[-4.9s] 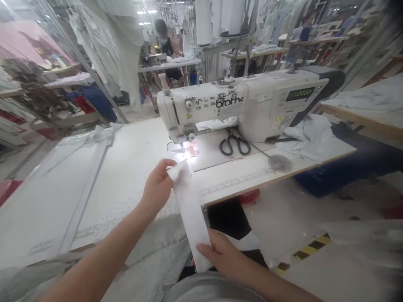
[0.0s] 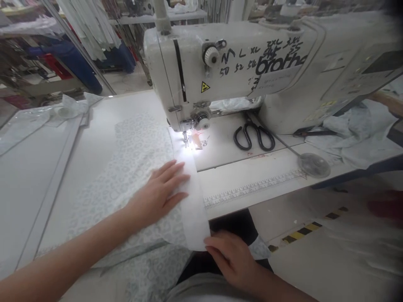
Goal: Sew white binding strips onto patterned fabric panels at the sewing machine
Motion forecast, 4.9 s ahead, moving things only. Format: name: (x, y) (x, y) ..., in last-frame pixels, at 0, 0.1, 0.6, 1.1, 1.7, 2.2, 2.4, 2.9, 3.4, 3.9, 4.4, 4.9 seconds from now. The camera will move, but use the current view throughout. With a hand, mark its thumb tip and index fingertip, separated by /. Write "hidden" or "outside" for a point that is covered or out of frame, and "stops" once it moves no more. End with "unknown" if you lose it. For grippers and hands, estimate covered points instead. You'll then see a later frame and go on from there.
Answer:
white binding strip: (192, 197) (192, 197) (187, 199) (186, 185) (190, 181) (194, 209) (196, 208) (196, 209) (197, 211) (190, 200) (181, 161) (173, 142)
leopard-patterned fabric panel: (129, 185) (128, 184) (120, 195) (130, 205) (126, 183) (127, 206) (127, 199) (128, 201) (128, 206) (118, 200) (115, 180) (119, 149)
left hand: (185, 195)/(190, 178) (185, 196)/(192, 183) (186, 201)/(188, 178) (180, 160)/(180, 144) (188, 241)/(209, 224) (201, 288)/(210, 280) (207, 296)/(216, 290) outside/(220, 294) outside (183, 206)/(185, 183) (181, 201)/(192, 183) (178, 182)/(188, 171)
right hand: (214, 249)/(204, 246) (217, 252)/(201, 247) (204, 234)/(194, 242) (193, 174)/(187, 184) (229, 235)/(216, 230) (214, 293)/(214, 297) (219, 293)/outside (218, 297)/outside (232, 298)/(219, 295) (218, 264)/(207, 273) (197, 207)/(191, 214) (192, 169)/(188, 176)

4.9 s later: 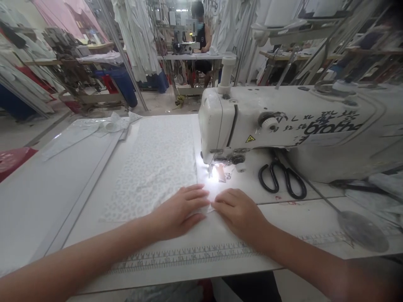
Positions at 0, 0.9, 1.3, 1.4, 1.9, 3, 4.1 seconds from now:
black scissors: (280, 176) (280, 176) (280, 176) (280, 176) (280, 176) (280, 176) outside
white binding strip: (203, 172) (199, 158) (173, 171) (163, 179) (161, 184) (155, 171) (114, 205)
leopard-patterned fabric panel: (154, 172) (163, 159) (157, 223) (147, 230) (150, 243) (156, 231) (119, 265)
left hand: (203, 216)/(213, 205) (183, 156)/(185, 149) (142, 230)/(117, 247) (143, 261)/(111, 285) (206, 197)/(214, 185) (203, 185)/(212, 176) (206, 212)/(196, 214)
right hand: (219, 205)/(213, 211) (225, 189)/(215, 185) (227, 193)/(220, 179) (218, 203)/(213, 183) (225, 193)/(219, 185) (222, 193)/(217, 177) outside/(297, 296)

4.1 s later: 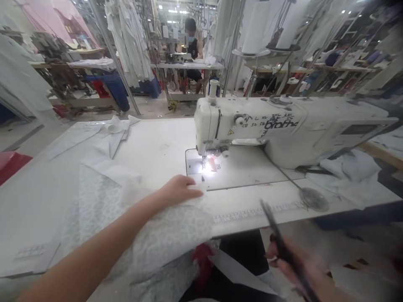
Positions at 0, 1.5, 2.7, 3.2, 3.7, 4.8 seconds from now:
black scissors: (286, 252) (242, 297) (258, 181) (249, 179) stops
white binding strip: (129, 186) (145, 225) hidden hidden outside (122, 264)
leopard-patterned fabric panel: (135, 231) (103, 262) hidden outside outside outside
left hand: (201, 191)/(193, 195) (206, 237)/(198, 242) unknown
right hand: (270, 253)/(269, 246) outside (279, 212)/(271, 218) outside outside outside

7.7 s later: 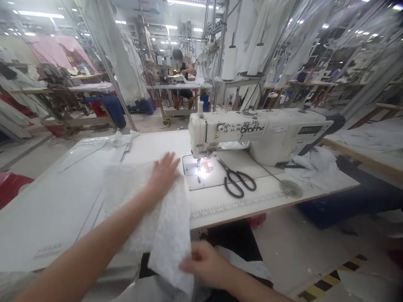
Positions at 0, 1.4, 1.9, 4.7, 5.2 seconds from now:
leopard-patterned fabric panel: (151, 214) (174, 206) (174, 206) (161, 195) (160, 195)
white binding strip: hidden (227, 258) (205, 231) (202, 200) (203, 203)
right hand: (181, 269)/(182, 267) (224, 253)/(229, 261) (210, 259)/(209, 263) unknown

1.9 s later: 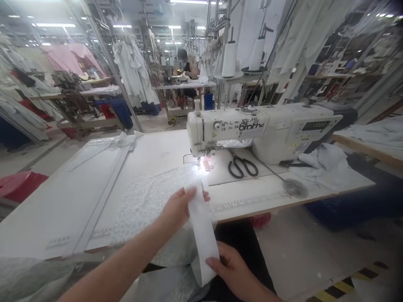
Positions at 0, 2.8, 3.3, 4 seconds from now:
leopard-patterned fabric panel: (151, 206) (160, 194) (159, 194) (162, 200)
white binding strip: (202, 228) (201, 198) (202, 201) (203, 203)
left hand: (199, 190)/(202, 190) (200, 178)/(203, 168) (200, 183)/(203, 176) (194, 182)/(192, 170)

